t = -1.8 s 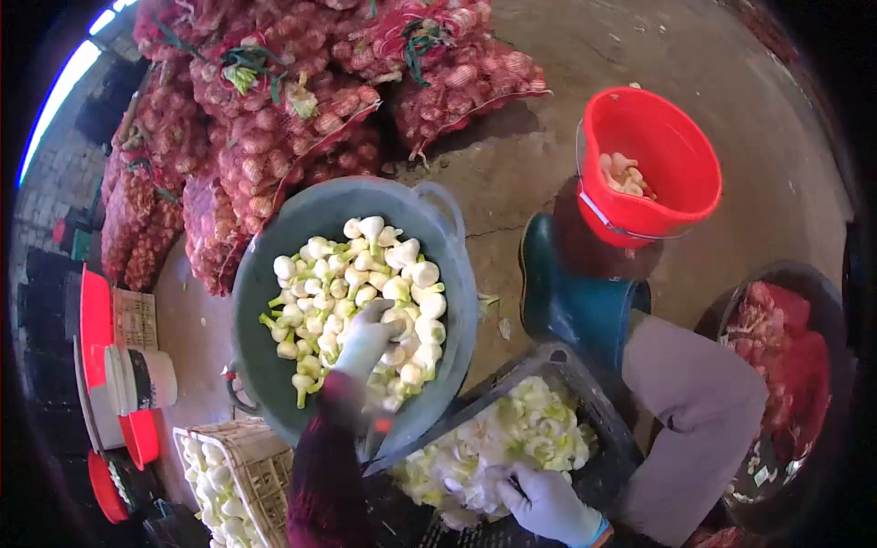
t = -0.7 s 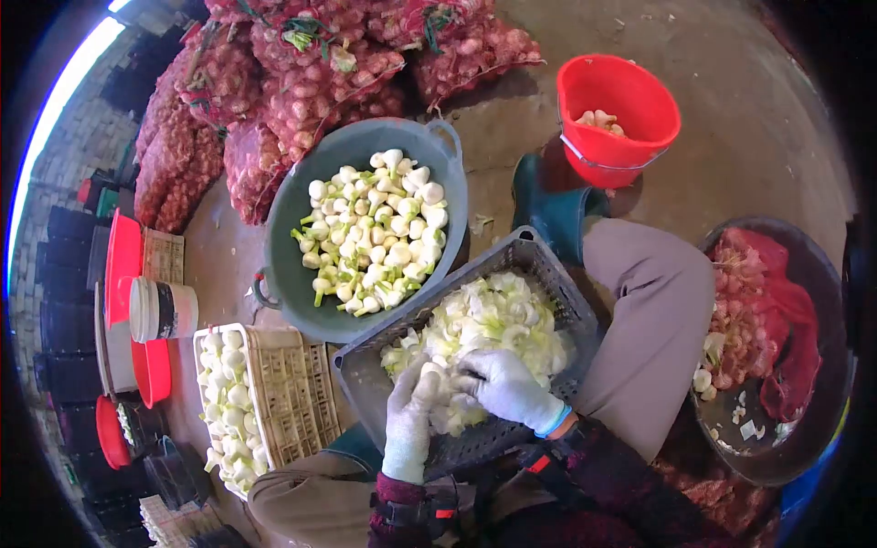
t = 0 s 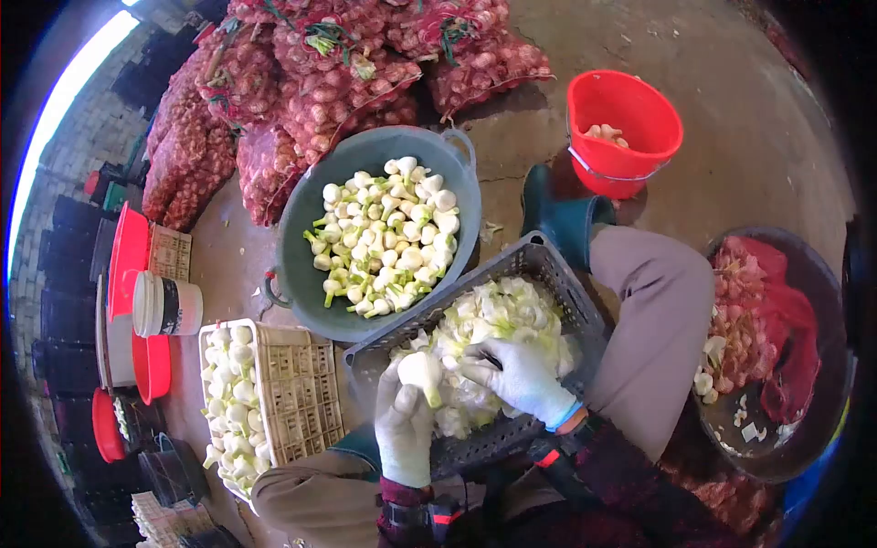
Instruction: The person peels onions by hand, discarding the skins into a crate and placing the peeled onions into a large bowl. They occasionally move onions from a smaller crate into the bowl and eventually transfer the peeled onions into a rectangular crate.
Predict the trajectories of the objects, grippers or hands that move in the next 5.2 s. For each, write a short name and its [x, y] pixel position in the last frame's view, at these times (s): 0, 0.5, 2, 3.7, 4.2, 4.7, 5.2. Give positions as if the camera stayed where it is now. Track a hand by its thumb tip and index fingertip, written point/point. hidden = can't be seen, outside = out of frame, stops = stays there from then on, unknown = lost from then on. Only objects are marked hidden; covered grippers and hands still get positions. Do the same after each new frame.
white bulb with green stem: [421, 371] [452, 351] hidden hidden hidden hidden hidden
left hand: [413, 392]/[408, 359] [443, 364]/[440, 345] [191, 329]/[194, 321] unknown
right hand: [466, 372]/[473, 352] [470, 357]/[479, 353] [477, 328]/[481, 328] unknown

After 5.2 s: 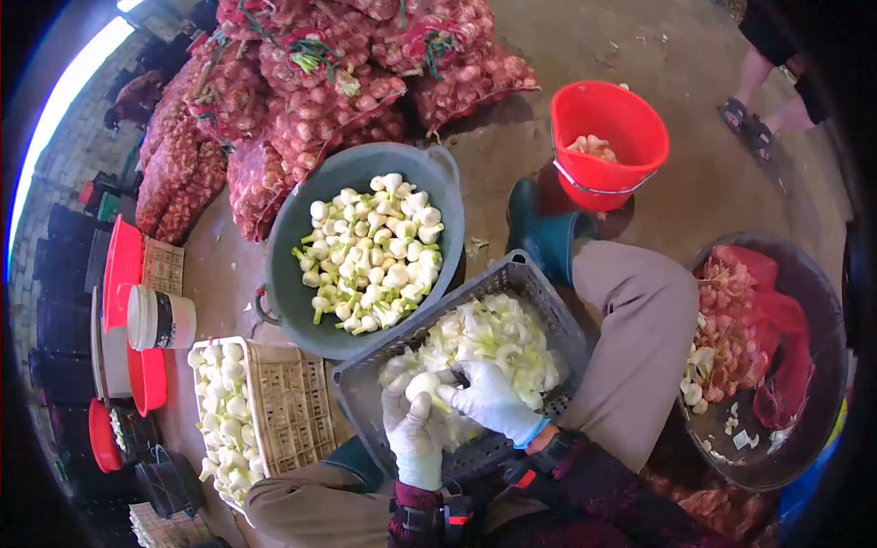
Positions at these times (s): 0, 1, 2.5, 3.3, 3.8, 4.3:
white bulb with short stem: hidden hidden hidden [418, 385] [436, 384] [429, 392]
left hand: [423, 398]/[407, 375] [399, 405]/[421, 390] [417, 222]/[406, 222] [425, 385]/[411, 378] [436, 391]/[424, 376] [425, 398]/[428, 383]
right hand: [440, 389]/[441, 379] [482, 343]/[492, 344] [470, 340]/[477, 338] [443, 402]/[436, 370] [455, 391]/[456, 374] [443, 382]/[450, 376]

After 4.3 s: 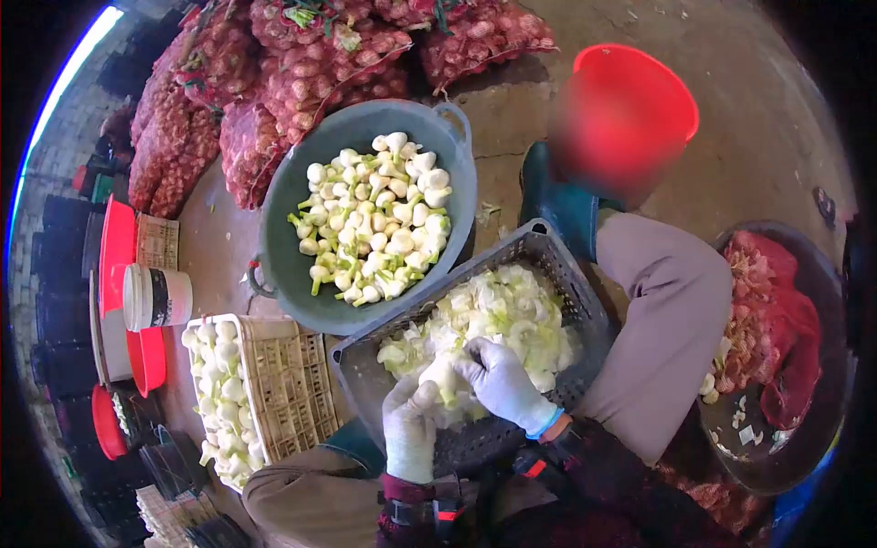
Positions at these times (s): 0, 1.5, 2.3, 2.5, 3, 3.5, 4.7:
white bulb with short stem: [438, 378] [311, 369] hidden hidden hidden hidden hidden
white bulb with pale stem: hidden hidden hidden hidden [380, 230] [422, 372] [415, 375]
left hand: [436, 387]/[438, 368] [301, 394]/[303, 366] [171, 338]/[170, 331] [283, 239]/[286, 223] [385, 238]/[382, 226] [419, 368]/[420, 361] [401, 388]/[395, 355]
right hand: [455, 367]/[462, 360] [504, 333]/[512, 315] [482, 325]/[483, 313] [480, 334]/[487, 324] [456, 326]/[456, 295] [455, 391]/[445, 358] [449, 383]/[454, 366]

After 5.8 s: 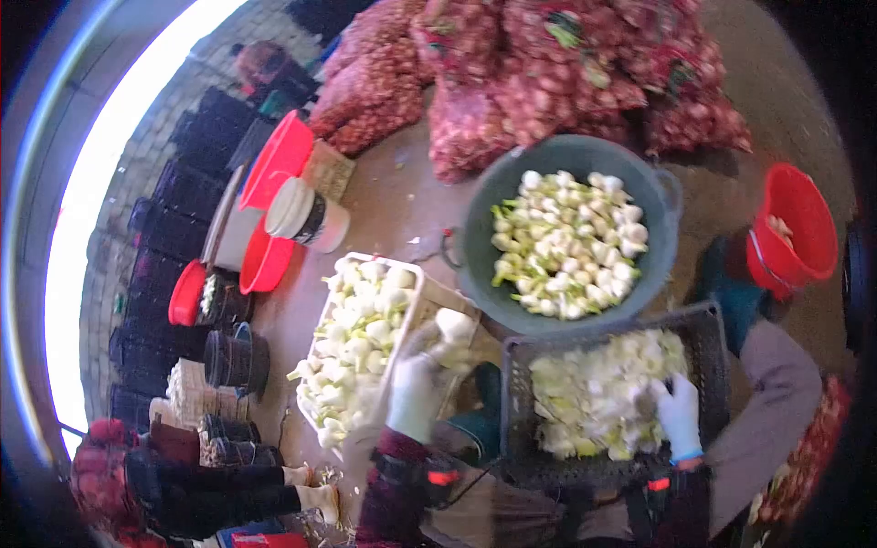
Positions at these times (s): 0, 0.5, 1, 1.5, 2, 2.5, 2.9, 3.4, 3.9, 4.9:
cream-white bulb with stem: hidden hidden hidden hidden [598, 246] [609, 378] [610, 395] [617, 392] [606, 386] [630, 389]
left hand: [442, 343]/[437, 323] [351, 290]/[354, 285] [593, 268]/[596, 265] [595, 268]/[587, 261] [596, 245]/[596, 240] [599, 366]/[608, 363] [598, 384]/[610, 380] [627, 392]/[620, 378] [620, 394]/[604, 363] [603, 400]/[599, 377]
right hand: [654, 384]/[663, 387] [637, 376]/[645, 380] [653, 370]/[658, 370] [667, 351]/[671, 352] [658, 365]/[661, 368] [622, 399]/[630, 365] [650, 396]/[644, 389] [637, 393]/[640, 391] [623, 418]/[627, 383] [639, 392]/[635, 392]

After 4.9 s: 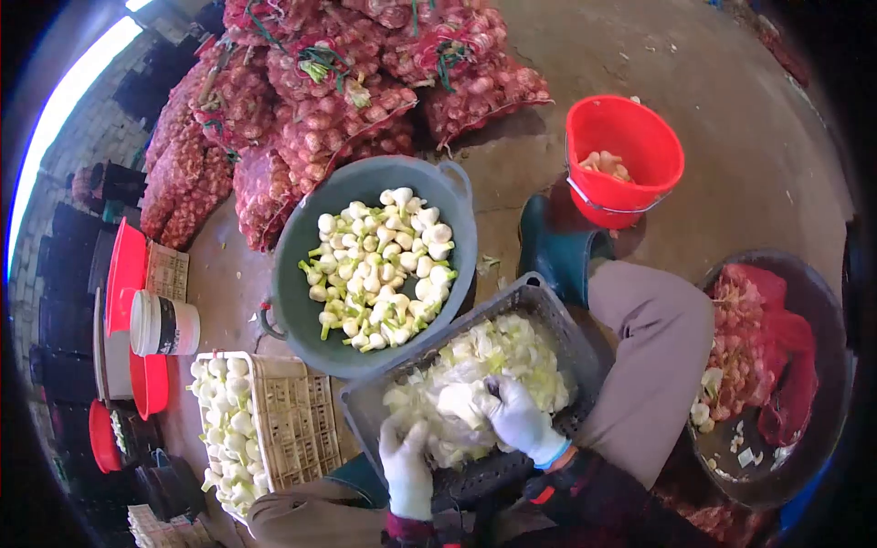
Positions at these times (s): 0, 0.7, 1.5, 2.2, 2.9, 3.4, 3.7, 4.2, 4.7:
cream-white bulb with stem: [460, 400] [420, 426] [441, 400] [309, 399] hidden hidden hidden hidden hidden
large cream-white bulb with stem: [438, 233] [438, 233] [438, 233] [438, 233] [438, 233] [438, 233] [435, 236] [425, 391] [440, 412]
left hand: [428, 426]/[421, 402] [420, 448]/[425, 424] [432, 417]/[430, 406] [301, 423]/[307, 405] [201, 422]/[199, 418] [401, 241]/[400, 224] [438, 235]/[435, 225] [405, 386]/[430, 384] [424, 413]/[441, 405]
right hand: [470, 400]/[470, 400] [504, 378]/[515, 368] [471, 395]/[479, 396] [504, 364]/[503, 362] [506, 350]/[514, 344] [463, 372]/[477, 369] [479, 363]/[484, 356] [452, 410]/[447, 373] [473, 414]/[468, 395]

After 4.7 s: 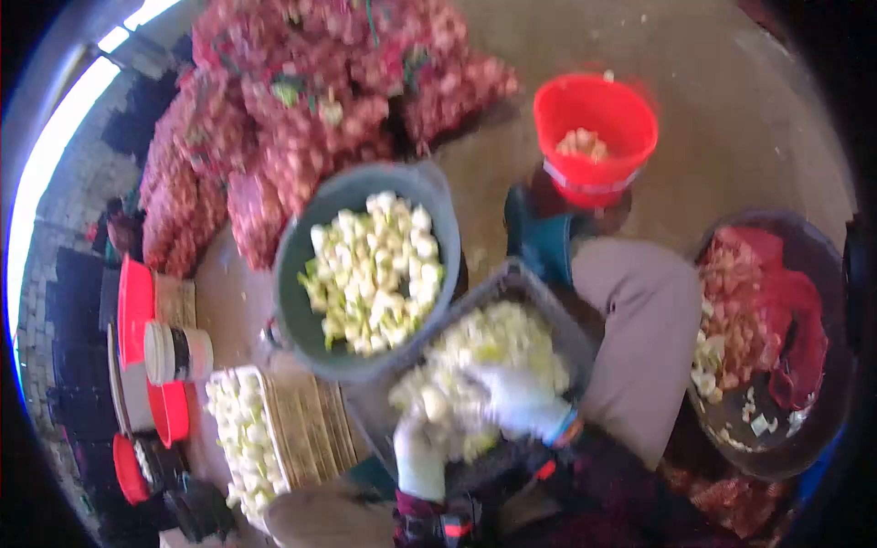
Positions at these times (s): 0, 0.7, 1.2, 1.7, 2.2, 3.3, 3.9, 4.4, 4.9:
large cream-white bulb with stem: [433, 403] [425, 403] [426, 395] [436, 393] [417, 405] [403, 399] [416, 400] [418, 407] [418, 411]
left hand: [416, 405]/[434, 397] [421, 412]/[422, 393] [422, 414]/[413, 389] [434, 401]/[428, 385] [412, 418]/[415, 400] [409, 409]/[396, 387] [411, 410]/[407, 386] [410, 422]/[410, 403] [419, 422]/[414, 400]
right hand: [460, 402]/[456, 384] [467, 396]/[472, 392] [446, 406]/[447, 400] [456, 393]/[461, 388] [458, 372]/[465, 374] [420, 413]/[421, 389] [450, 373]/[450, 365] [450, 421]/[444, 405] [446, 407]/[445, 388]

